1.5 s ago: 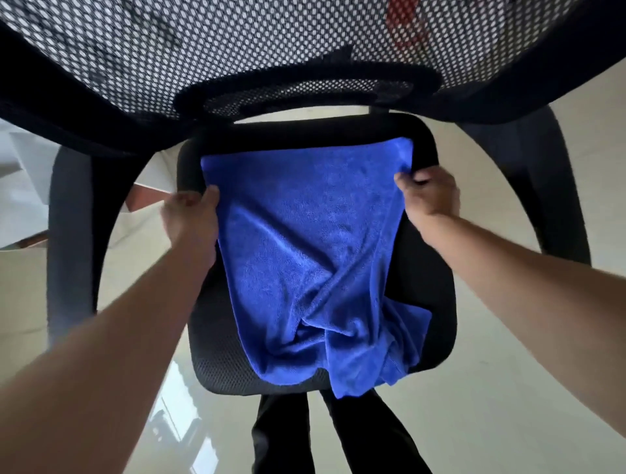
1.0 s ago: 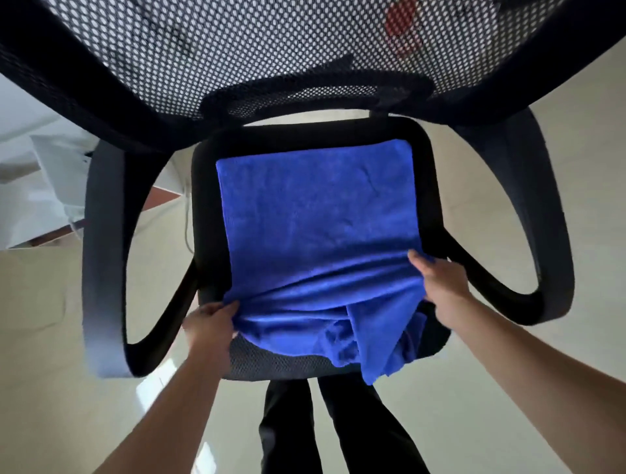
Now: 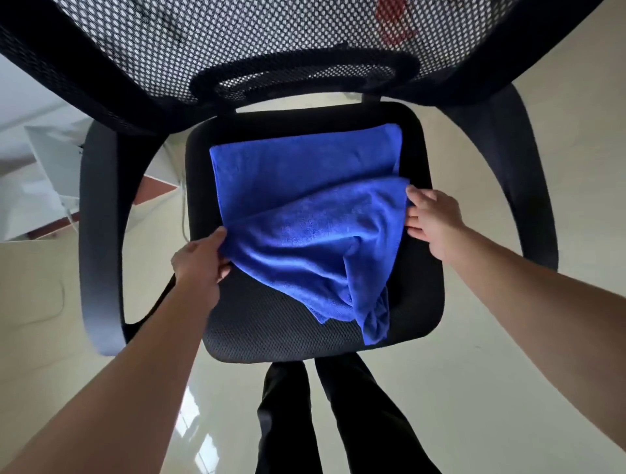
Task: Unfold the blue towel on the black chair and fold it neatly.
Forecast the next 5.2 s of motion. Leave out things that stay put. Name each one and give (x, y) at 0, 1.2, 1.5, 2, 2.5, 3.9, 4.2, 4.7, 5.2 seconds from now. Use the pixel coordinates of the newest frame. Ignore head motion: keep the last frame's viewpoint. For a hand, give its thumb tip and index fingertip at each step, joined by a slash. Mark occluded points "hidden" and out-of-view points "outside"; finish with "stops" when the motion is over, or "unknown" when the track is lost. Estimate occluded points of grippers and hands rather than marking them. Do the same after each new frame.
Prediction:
blue towel: (313, 223) (314, 213) (316, 215) (324, 285) (337, 411) (346, 388) (341, 330) (332, 272) (329, 269)
left hand: (226, 228)/(220, 238) (292, 280)/(275, 282) (280, 270)/(270, 281) (250, 386)/(244, 386) outside (202, 398)/(211, 374) (204, 278)/(208, 283) (220, 196)/(218, 198) (223, 197)/(211, 185)
right hand: (405, 184)/(401, 191) (365, 281)/(387, 296) (398, 269)/(400, 280) (416, 356)/(421, 368) outside (495, 364)/(502, 361) (479, 251)/(480, 274) (414, 170)/(418, 187) (407, 168)/(421, 168)

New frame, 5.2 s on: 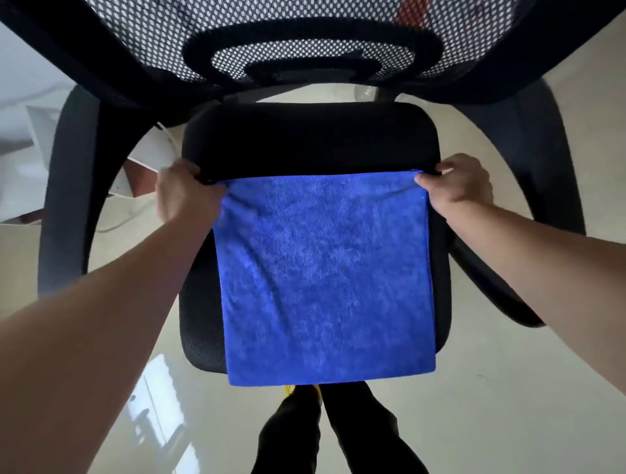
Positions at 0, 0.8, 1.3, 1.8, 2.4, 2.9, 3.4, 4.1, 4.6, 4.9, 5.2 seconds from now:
blue towel: (326, 277) (324, 274) (325, 277) (327, 317) (335, 300) (329, 263) (329, 260) (330, 260) (331, 257) (332, 257) (319, 263)
left hand: (216, 189)/(204, 175) (246, 362)/(235, 366) (249, 398)/(242, 388) (239, 435)/(240, 434) (200, 300)/(203, 304) (223, 211)/(225, 212) (274, 229)/(261, 203) (259, 310)/(252, 296) (332, 311)/(324, 219) (336, 310)/(326, 214) (222, 270)/(209, 245)
right hand: (418, 173)/(433, 175) (426, 342)/(430, 349) (415, 368)/(427, 384) (448, 413)/(453, 412) (477, 285)/(467, 283) (431, 211)/(427, 203) (408, 191)/(393, 186) (435, 296)/(442, 295) (400, 246)/(418, 248) (408, 249)/(418, 246) (374, 245)/(387, 229)

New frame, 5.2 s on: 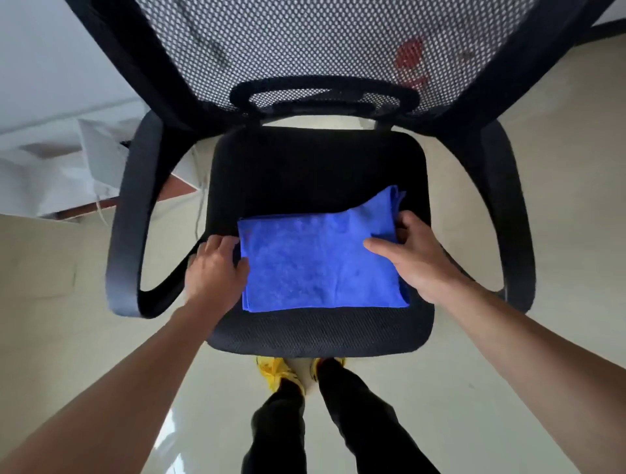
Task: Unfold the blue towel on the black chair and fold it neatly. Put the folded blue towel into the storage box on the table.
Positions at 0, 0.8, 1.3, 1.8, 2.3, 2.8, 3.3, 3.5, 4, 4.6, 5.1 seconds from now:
blue towel: (323, 259) (292, 259) (292, 259) (299, 258) (320, 259) (290, 260) (295, 264) (291, 264) (294, 264) (280, 295) outside
left hand: (244, 259)/(234, 239) (205, 273)/(208, 258) (254, 291)/(252, 242) (279, 281)/(288, 242) (309, 300)/(301, 226) (215, 237)/(214, 224) (273, 244)/(275, 224) (269, 252)/(269, 232) (299, 231)/(274, 211) (252, 276)/(268, 263) outside
right hand: (367, 243)/(378, 231) (286, 231)/(286, 226) (308, 243)/(303, 243) (321, 272)/(336, 266) (351, 268)/(355, 263) (287, 291)/(295, 270) (299, 318)/(290, 303) (287, 313)/(282, 296) (278, 311)/(279, 293) (295, 332)/(310, 317) outside

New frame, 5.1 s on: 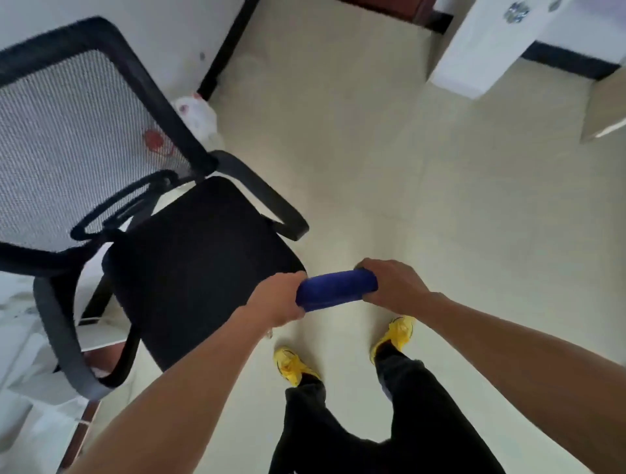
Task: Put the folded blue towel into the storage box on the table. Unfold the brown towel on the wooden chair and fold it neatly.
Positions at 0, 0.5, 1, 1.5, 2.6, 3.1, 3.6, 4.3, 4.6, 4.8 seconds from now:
blue towel: (335, 289) (621, 186) outside outside outside outside outside outside stops
left hand: (302, 309)/(307, 289) (560, 202)/(564, 180) outside outside outside outside outside outside outside outside
right hand: (362, 293)/(355, 273) outside outside outside outside outside outside outside outside outside

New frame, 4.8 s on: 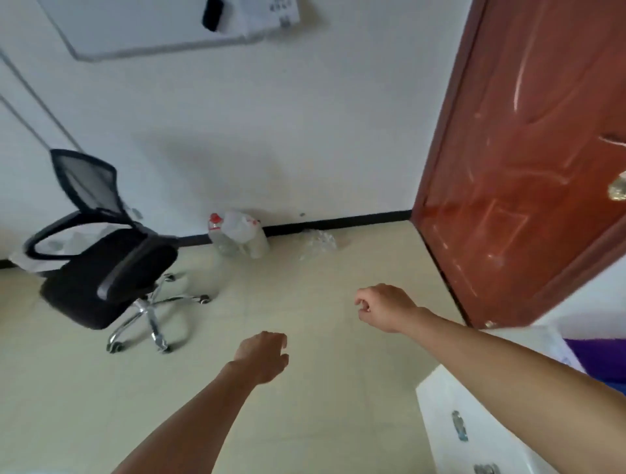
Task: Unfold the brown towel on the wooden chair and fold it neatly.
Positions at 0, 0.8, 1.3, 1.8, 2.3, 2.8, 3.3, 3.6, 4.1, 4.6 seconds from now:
left hand: (288, 351)/(287, 341) outside outside outside outside outside outside outside outside outside
right hand: (362, 308)/(357, 302) outside outside outside outside outside outside outside outside outside

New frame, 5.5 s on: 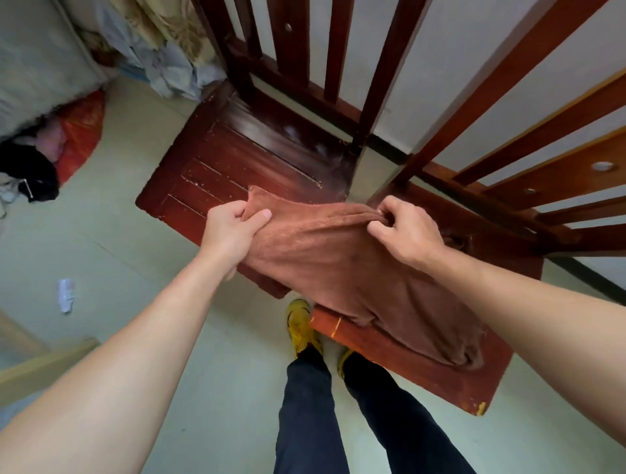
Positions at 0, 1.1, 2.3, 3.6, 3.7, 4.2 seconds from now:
brown towel: (360, 274) (325, 229) (300, 223) (331, 228) (334, 227) (344, 235)
left hand: (271, 212)/(259, 226) (235, 217)/(223, 221) (310, 246)/(314, 238) (420, 367)/(421, 368) (420, 371)/(420, 374) (463, 393)/(450, 369)
right hand: (371, 223)/(378, 221) (296, 141)/(300, 137) (417, 264)/(419, 262) (523, 282)/(527, 285) (537, 296)/(527, 290) (520, 263)/(526, 271)

